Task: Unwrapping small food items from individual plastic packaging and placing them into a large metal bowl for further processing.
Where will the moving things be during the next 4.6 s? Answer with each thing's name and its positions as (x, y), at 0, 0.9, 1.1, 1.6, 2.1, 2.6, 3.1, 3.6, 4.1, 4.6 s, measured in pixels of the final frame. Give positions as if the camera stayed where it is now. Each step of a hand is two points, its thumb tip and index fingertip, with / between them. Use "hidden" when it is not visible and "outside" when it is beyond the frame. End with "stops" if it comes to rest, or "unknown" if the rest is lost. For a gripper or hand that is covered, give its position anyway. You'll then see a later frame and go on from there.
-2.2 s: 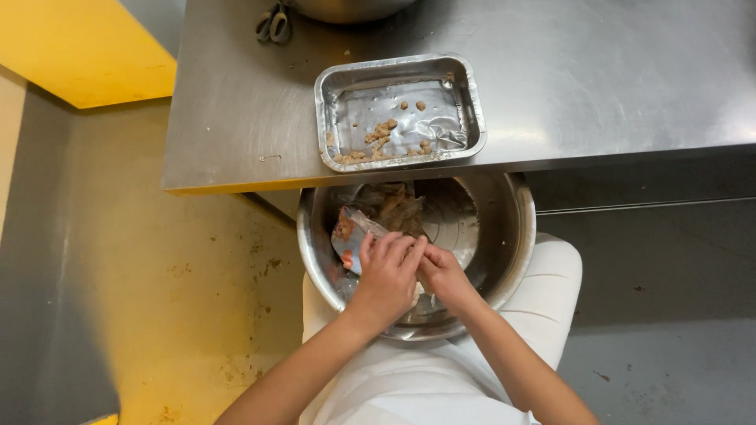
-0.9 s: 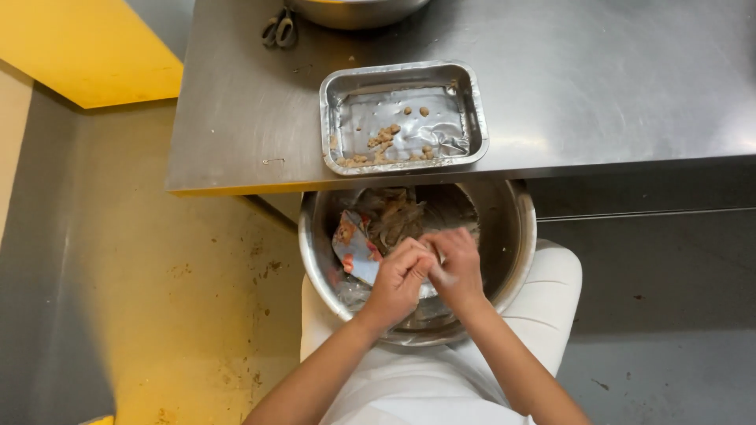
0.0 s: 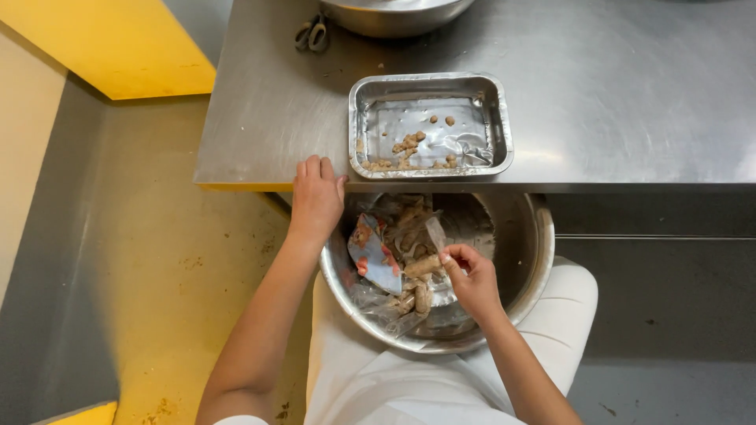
light blue patterned cloth: (374, 253) (374, 253) (374, 253) (374, 253) (374, 253) (374, 253) (374, 253) (413, 257) (399, 242) (399, 243)
small sausage in clear plastic: (424, 266) (426, 252) (424, 252) (426, 266) (440, 265) (434, 299) (427, 298) (417, 301) (412, 280) hidden
thin metal pin: hidden hidden (408, 216) (375, 186) (338, 152) stops
left hand: (346, 181)/(327, 166) (339, 189)/(341, 189) (399, 229)/(401, 224) (320, 157)/(319, 155) (439, 271)/(442, 267) (431, 302)/(434, 295) (410, 257)/(415, 251) (420, 271)/(416, 268) (420, 283)/(405, 244) (423, 265)/(415, 266)
right hand: (442, 257)/(441, 255) (447, 242)/(446, 242) (447, 241)/(443, 241) (441, 254)/(441, 254) (444, 269)/(441, 266) (436, 301)/(440, 292) (426, 275)/(417, 277) (421, 276)/(415, 281) (433, 251)/(425, 239) (441, 252)/(443, 248)

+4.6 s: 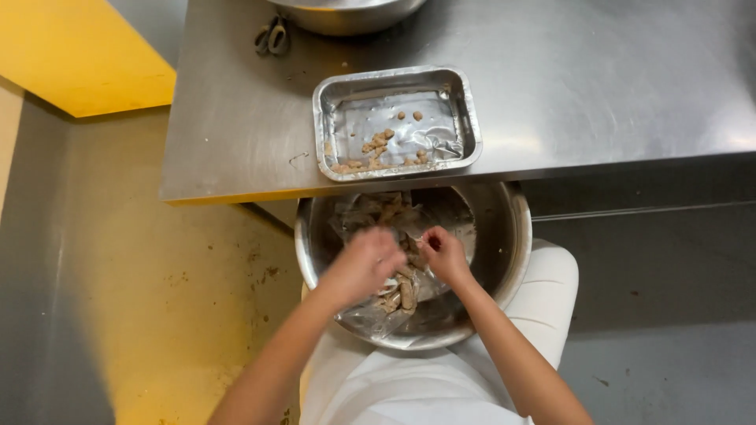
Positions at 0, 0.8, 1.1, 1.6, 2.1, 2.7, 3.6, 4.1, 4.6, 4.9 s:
small sausage in clear plastic: (417, 248) (404, 295) (431, 277) (411, 281) (414, 273) (418, 269) (416, 276) (415, 299) (427, 288) (434, 295)
left hand: (400, 263)/(394, 264) (360, 212)/(360, 221) (305, 195)/(296, 171) (411, 261)/(406, 266) (408, 272)/(408, 273) (417, 277)/(409, 241) (416, 270)/(416, 269) (411, 297)/(416, 293) (422, 274)/(425, 268) (414, 247)/(418, 244)
right hand: (423, 246)/(424, 242) (410, 281)/(405, 297) (426, 273)/(419, 279) (422, 252)/(418, 254) (422, 255)/(419, 260) (418, 263)/(415, 266) (421, 270)/(420, 265) (418, 301)/(417, 298) (429, 277)/(421, 279) (422, 272)/(416, 281)

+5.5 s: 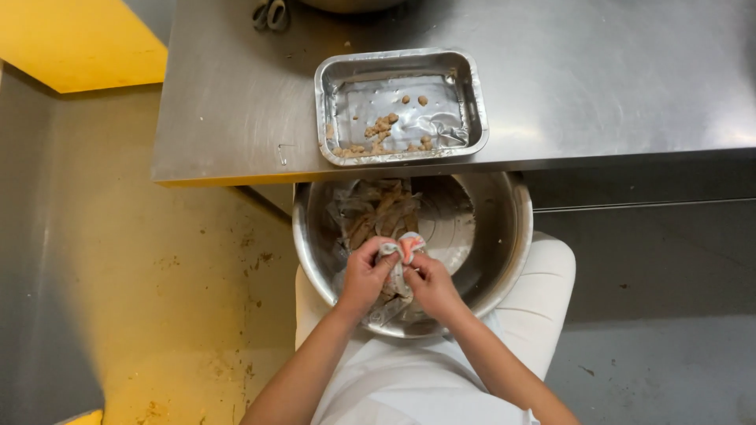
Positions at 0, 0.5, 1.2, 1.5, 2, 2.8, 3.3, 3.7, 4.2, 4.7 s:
light blue patterned cloth: (402, 250) (355, 233) stops
small sausage in clear plastic: hidden (392, 214) (390, 222) (401, 283) (404, 280) (481, 256) (399, 250) (399, 257) (410, 250) (410, 251)
left hand: (398, 248)/(400, 245) (384, 272)/(392, 252) (380, 221)/(381, 217) (367, 204)/(379, 223) (396, 264)/(395, 259) (317, 200)/(330, 157) (392, 247)/(396, 249) (396, 237)/(393, 215) (294, 182)/(290, 154) (400, 245)/(411, 240)
right hand: (406, 267)/(399, 267) (396, 208)/(394, 211) (386, 211)/(382, 217) (397, 258)/(389, 267) (402, 261)/(403, 265) (472, 251)/(466, 253) (414, 236)/(411, 241) (413, 252)/(414, 247) (429, 242)/(424, 244) (420, 240)/(415, 246)

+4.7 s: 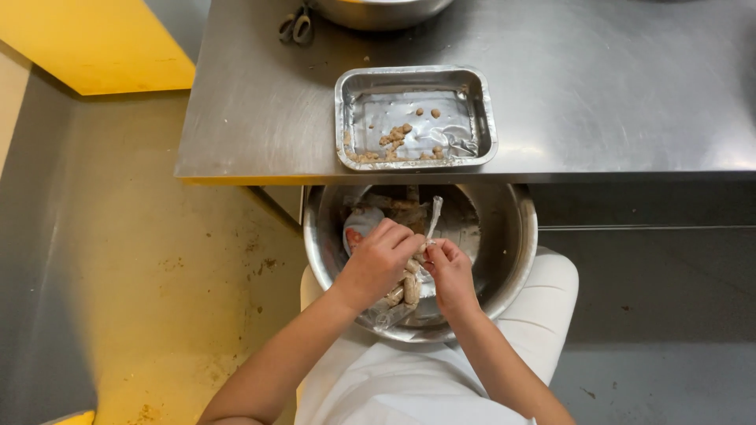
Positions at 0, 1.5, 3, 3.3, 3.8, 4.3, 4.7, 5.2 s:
light blue patterned cloth: (360, 228) (360, 228) (371, 235) (400, 245) stops
small sausage in clear plastic: (418, 255) (414, 290) (389, 262) (383, 141) hidden hidden hidden hidden
small sausage in clear plastic: hidden hidden hidden hidden (417, 232) (416, 289) (412, 288) (517, 265)
left hand: (411, 246)/(421, 242) (411, 288)/(413, 283) (397, 259)/(372, 228) (367, 164)/(368, 124) (414, 228)/(409, 212) (388, 215)/(391, 217) (409, 270)/(406, 264) (365, 157)/(356, 158)
right hand: (428, 245)/(423, 251) (413, 286)/(418, 276) (397, 243)/(383, 239) (384, 213)/(375, 190) (422, 221)/(413, 228) (416, 266)/(409, 276) (410, 272)/(410, 277) (519, 257)/(507, 267)

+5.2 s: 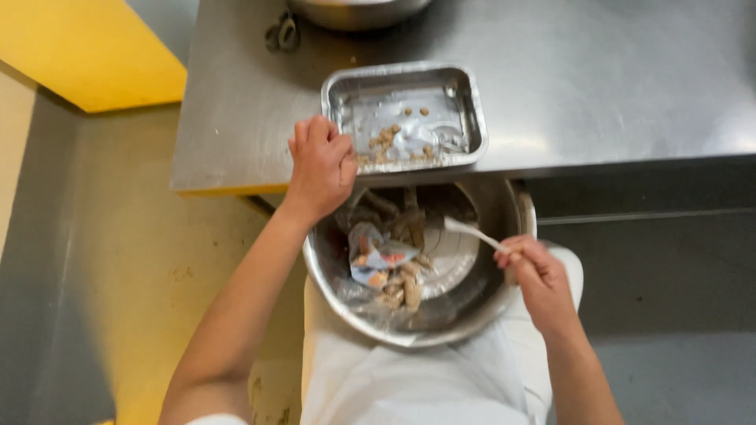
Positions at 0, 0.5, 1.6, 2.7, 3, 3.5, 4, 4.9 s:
light blue patterned cloth: (376, 255) (376, 255) (376, 255) (399, 269) (372, 262) (370, 245) stops
small sausage in clear plastic: (510, 262) (416, 261) (413, 295) (391, 291) (395, 286) outside hidden hidden
small sausage in clear plastic: hidden hidden hidden hidden hidden hidden (404, 287) (418, 258)
left hand: (350, 159)/(342, 160) (412, 257)/(423, 262) (409, 295)/(409, 288) (389, 261)/(394, 281) (379, 268)/(371, 245) (393, 192)/(399, 163) (409, 222)/(415, 242) (313, 196)/(327, 192)
right hand: (512, 253)/(500, 265) (408, 251)/(413, 251) (412, 291)/(415, 285) (392, 285)/(389, 291) (400, 265)/(387, 263) (390, 209)/(395, 211) (413, 258)/(401, 266) (427, 242)/(427, 246)

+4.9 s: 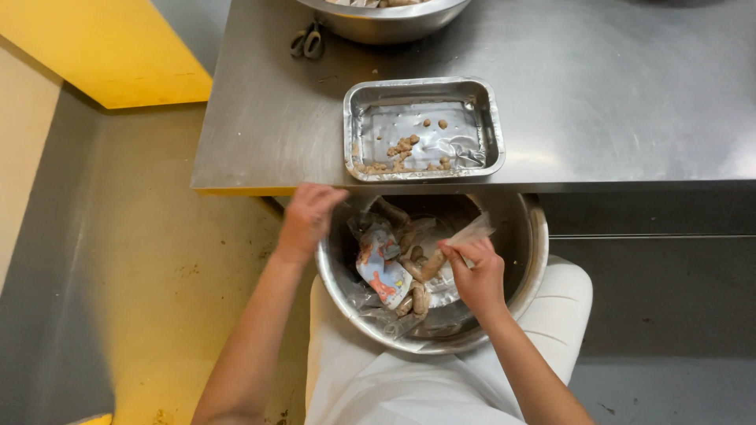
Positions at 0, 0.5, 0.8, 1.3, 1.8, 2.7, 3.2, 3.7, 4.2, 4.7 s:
light blue patterned cloth: (382, 264) (382, 264) (382, 264) (382, 264) (382, 264) (382, 264) (382, 264) (448, 287) (425, 280) (428, 253)
small sausage in clear plastic: (432, 264) (434, 259) (434, 260) (443, 266) (432, 275) (430, 294) (418, 287) (418, 275) (408, 279) (405, 21)
left hand: (331, 200)/(346, 196) (430, 255)/(425, 265) (310, 146)/(317, 147) (443, 266)/(450, 279) (432, 267)/(432, 262) (422, 295)/(430, 290) (412, 276)/(416, 277) (404, 272)/(407, 256) (375, 254)/(379, 253) (405, 126)/(391, 60)
right hand: (441, 249)/(441, 253) (444, 240)/(438, 241) (440, 248)/(438, 245) (442, 250)/(438, 249) (428, 270)/(427, 265) (434, 292)/(436, 290) (424, 291)/(417, 291) (434, 279)/(425, 282) (417, 283)/(414, 290) (458, 227)/(463, 209)

